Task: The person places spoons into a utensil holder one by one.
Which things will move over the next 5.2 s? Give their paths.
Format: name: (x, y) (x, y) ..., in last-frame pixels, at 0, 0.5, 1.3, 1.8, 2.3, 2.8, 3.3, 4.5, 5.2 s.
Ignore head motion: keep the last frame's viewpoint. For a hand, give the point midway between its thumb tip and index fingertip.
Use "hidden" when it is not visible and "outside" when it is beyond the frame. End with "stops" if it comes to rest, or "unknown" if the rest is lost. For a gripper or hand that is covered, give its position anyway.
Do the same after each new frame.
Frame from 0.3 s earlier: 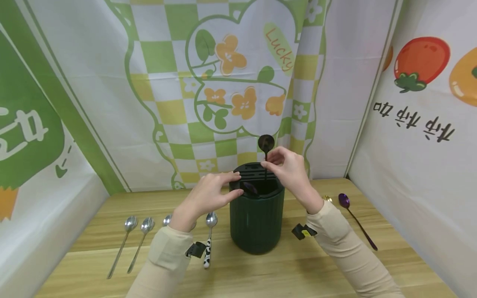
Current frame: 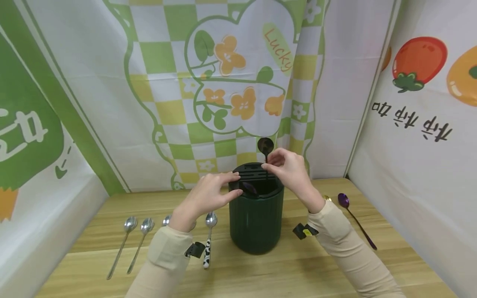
black long-handled spoon: (266, 157) (266, 155) (264, 158) (264, 163) (254, 183) stops
gold long-handled spoon: (327, 199) (327, 199) (327, 199) (327, 199) (327, 199) (327, 199) (327, 199) (327, 199) (339, 219)
right hand: (258, 163) (258, 166) (257, 172) (257, 176) (275, 170) (295, 178) (306, 190) (328, 208) (329, 210)

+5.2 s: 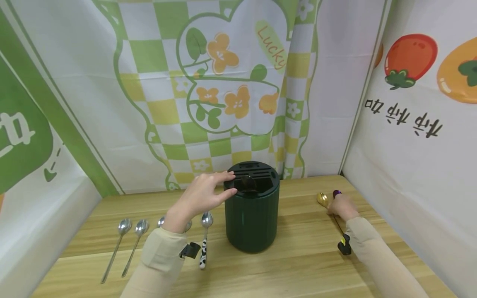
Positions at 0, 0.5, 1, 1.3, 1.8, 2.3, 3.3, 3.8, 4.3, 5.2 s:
gold long-handled spoon: (333, 218) (333, 218) (332, 219) (332, 219) (330, 218) (330, 217) (324, 211) (322, 208) (319, 206) (310, 200)
right hand: (324, 208) (323, 210) (320, 211) (320, 211) (319, 210) (318, 211) (313, 206) (309, 203) (306, 200) (299, 191)

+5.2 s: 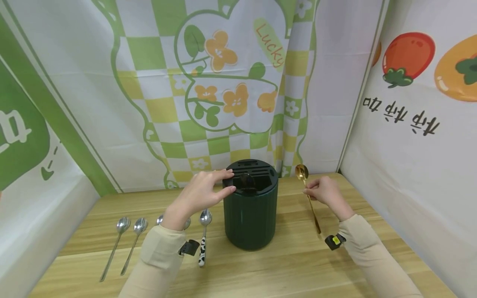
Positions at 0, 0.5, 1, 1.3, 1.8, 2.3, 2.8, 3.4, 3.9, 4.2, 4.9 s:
gold long-handled spoon: (309, 196) (306, 193) (303, 189) (303, 186) (301, 183) (299, 178) (295, 171) (290, 161) (287, 154) (286, 151) (279, 143)
right hand: (298, 189) (295, 186) (293, 182) (292, 181) (290, 177) (288, 173) (285, 166) (280, 157) (277, 151) (276, 149) (268, 141)

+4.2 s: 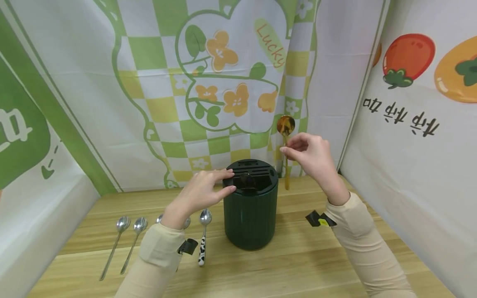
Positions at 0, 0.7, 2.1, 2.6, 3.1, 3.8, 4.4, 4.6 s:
gold long-handled spoon: (286, 151) (279, 143) (266, 142) (265, 144) (265, 146) (263, 149) stops
right hand: (277, 149) (269, 142) (257, 142) (257, 143) (257, 145) (256, 149) (254, 153) (254, 155)

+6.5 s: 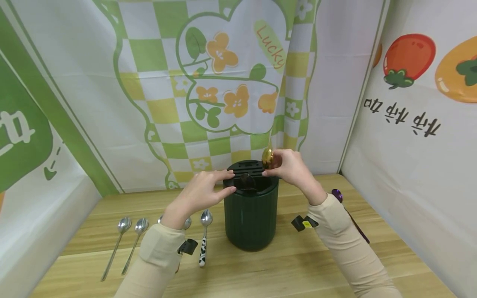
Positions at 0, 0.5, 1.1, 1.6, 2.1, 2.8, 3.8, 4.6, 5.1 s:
gold long-handled spoon: (268, 160) (246, 178) stops
right hand: (258, 169) (275, 165) (293, 171) (306, 178) (315, 185) (328, 195) (336, 207) stops

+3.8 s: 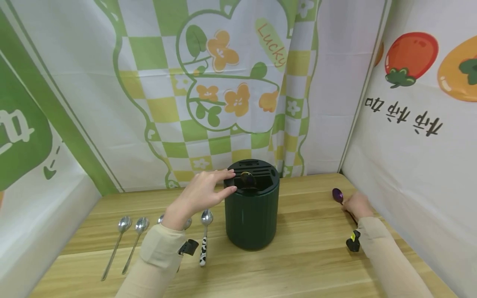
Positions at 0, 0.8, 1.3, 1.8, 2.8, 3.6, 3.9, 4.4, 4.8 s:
purple long-handled spoon: (350, 213) (348, 213) (347, 212) (346, 213) (342, 211) (337, 207) (334, 204) (324, 198) (321, 193)
right hand: (337, 207) (337, 208) (335, 208) (334, 208) (331, 207) (324, 199) (321, 195) (314, 189) (311, 185)

